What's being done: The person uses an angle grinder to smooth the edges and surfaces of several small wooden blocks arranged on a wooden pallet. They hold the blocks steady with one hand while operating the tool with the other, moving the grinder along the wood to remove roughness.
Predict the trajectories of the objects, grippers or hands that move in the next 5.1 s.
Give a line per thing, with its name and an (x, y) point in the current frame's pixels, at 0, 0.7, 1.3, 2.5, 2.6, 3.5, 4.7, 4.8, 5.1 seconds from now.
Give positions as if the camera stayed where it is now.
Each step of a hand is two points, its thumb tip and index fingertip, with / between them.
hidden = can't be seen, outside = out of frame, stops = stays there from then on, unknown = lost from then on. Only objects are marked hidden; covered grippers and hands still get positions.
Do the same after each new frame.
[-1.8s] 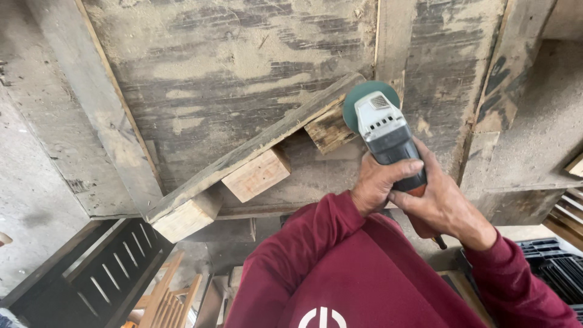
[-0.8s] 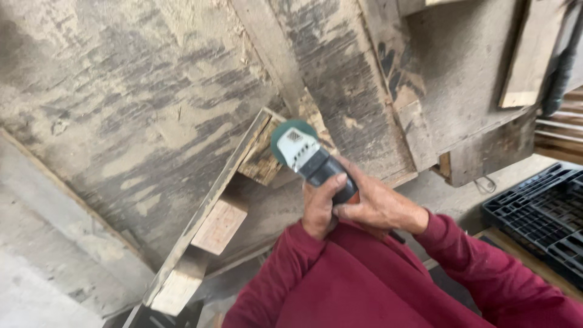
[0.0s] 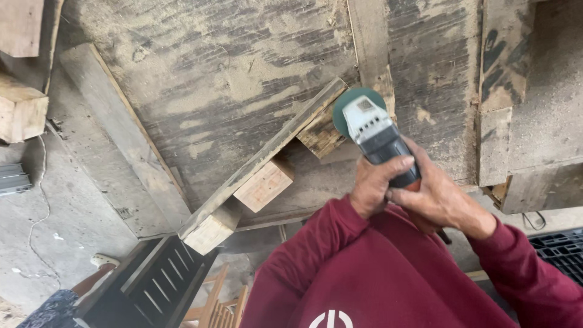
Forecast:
angle grinder with green disc: (383, 146) (369, 154) (341, 173) (362, 165) (378, 160) (381, 180) (394, 169) (390, 154) (394, 160)
left hand: (407, 162)/(403, 151) (394, 167)/(392, 152) (363, 183)/(360, 168) (388, 181)/(384, 163) (403, 174)/(400, 154) (407, 196)/(401, 178) (420, 179)/(410, 160) (420, 178)/(413, 165) (423, 180)/(417, 164)
right hand: (392, 198)/(398, 137) (381, 202)/(389, 141) (359, 213)/(364, 154) (374, 210)/(384, 149) (384, 205)/(398, 144) (394, 223)/(395, 164) (403, 211)/(412, 153) stops

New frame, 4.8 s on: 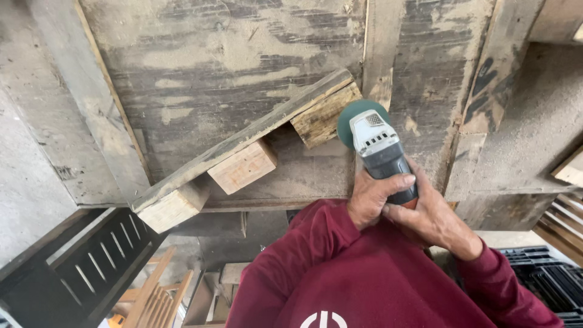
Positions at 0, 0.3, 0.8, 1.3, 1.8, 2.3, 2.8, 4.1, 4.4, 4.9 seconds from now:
angle grinder with green disc: (383, 159) (386, 166) (385, 175) (360, 167) (340, 181) (324, 167) (326, 168) (382, 134) (397, 131) (348, 188)
left hand: (410, 188)/(404, 174) (413, 190)/(408, 174) (409, 190)/(405, 174) (384, 190)/(379, 174) (363, 196)/(361, 178) (344, 191)/(342, 176) (346, 189)/(347, 178) (403, 155)/(399, 132) (416, 153)/(416, 135) (368, 210)/(367, 191)
right hand: (389, 218)/(403, 167) (388, 219)/(403, 166) (383, 220)/(400, 167) (368, 219)/(378, 167) (346, 227)/(361, 169) (330, 222)/(349, 165) (331, 220)/(348, 163) (379, 184)/(406, 126) (382, 181)/(416, 124) (349, 233)/(367, 179)

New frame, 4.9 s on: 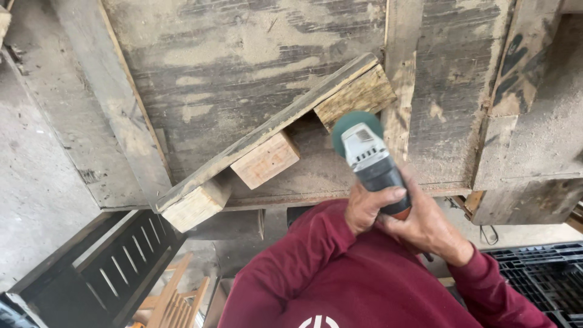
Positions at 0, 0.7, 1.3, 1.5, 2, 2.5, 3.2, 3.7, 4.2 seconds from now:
angle grinder with green disc: (376, 170) (400, 157) (427, 144) (437, 135) (394, 171) (395, 156) (411, 145) (400, 142) (403, 138)
left hand: (401, 191)/(397, 172) (423, 177)/(419, 157) (451, 163)/(449, 145) (463, 155)/(459, 135) (421, 185)/(414, 170) (421, 184)/(418, 174) (439, 160)/(434, 146) (435, 158)/(426, 139) (432, 154)/(425, 140)
right hand: (381, 217)/(395, 160) (401, 201)/(416, 149) (427, 186)/(444, 131) (434, 179)/(456, 129) (402, 217)/(412, 161) (401, 212)/(409, 164) (414, 193)/(429, 141) (409, 192)/(420, 136) (409, 188)/(419, 134)

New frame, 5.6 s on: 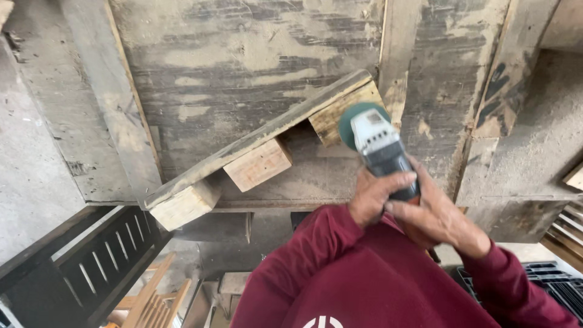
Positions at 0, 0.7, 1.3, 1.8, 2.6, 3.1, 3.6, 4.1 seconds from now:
angle grinder with green disc: (386, 159) (366, 182) (404, 168) (433, 167) (355, 140) (326, 153) (305, 147) (305, 141)
wooden plank with three attached blocks: (256, 155) (256, 155) (256, 155) (256, 155) (256, 155) (256, 155) (248, 137) (237, 118)
left hand: (411, 178)/(406, 163) (388, 193)/(386, 183) (427, 189)/(424, 173) (455, 196)/(441, 161) (337, 223)/(328, 206) (301, 225)/(291, 199) (261, 160)/(235, 133) (249, 159)/(202, 106)
right hand: (389, 207)/(402, 154) (374, 226)/(381, 171) (409, 213)/(426, 164) (416, 205)/(432, 166) (340, 166)/(350, 136) (313, 174)/(322, 148) (289, 169)/(303, 145) (287, 164)/(305, 136)

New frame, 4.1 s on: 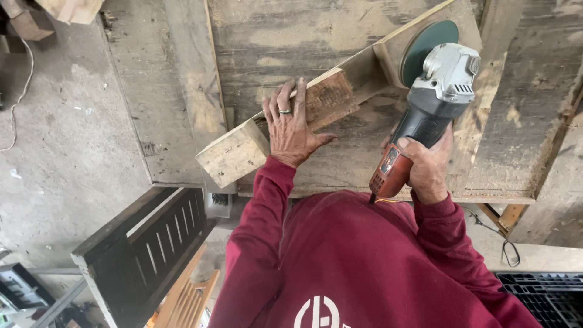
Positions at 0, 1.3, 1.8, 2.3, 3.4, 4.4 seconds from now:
angle grinder with green disc: (424, 117) (479, 179) (515, 245) (521, 290) (492, 322) (477, 307)
wooden plank with three attached blocks: (326, 98) (354, 121) (423, 176) (425, 163) (425, 160) (421, 156)
left hand: (338, 141)/(302, 83) (337, 143)/(380, 105) (405, 189)/(458, 171) (414, 178)/(471, 158) (414, 232)/(466, 223) (411, 313)/(443, 323)
right hand: (404, 140)/(419, 112) (455, 198)/(475, 162) (494, 254)/(507, 227) (509, 298)/(524, 273) outside/(490, 302) (477, 310)/(469, 295)

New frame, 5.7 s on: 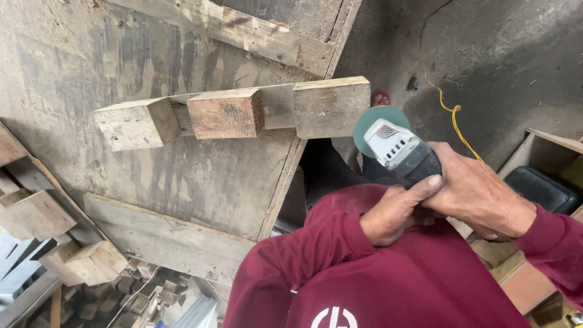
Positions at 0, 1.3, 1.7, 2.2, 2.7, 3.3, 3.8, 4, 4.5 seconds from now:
angle grinder with green disc: (414, 164) (419, 146) (417, 134) (422, 133) (420, 128) (411, 133) (411, 129) (411, 136) (418, 143)
left hand: (433, 179)/(444, 187) (345, 69)/(334, 82) (343, 70)/(334, 82) (342, 73)/(333, 83) (343, 69)/(333, 77) (341, 72)/(333, 81) stops
right hand: (407, 192)/(426, 151) (421, 154)/(401, 141) (416, 140)/(403, 131) (420, 138)/(402, 120) (415, 134)/(405, 121) (412, 139)/(399, 130) (413, 135)/(400, 132) (413, 141)/(399, 133) (416, 150)/(400, 143)

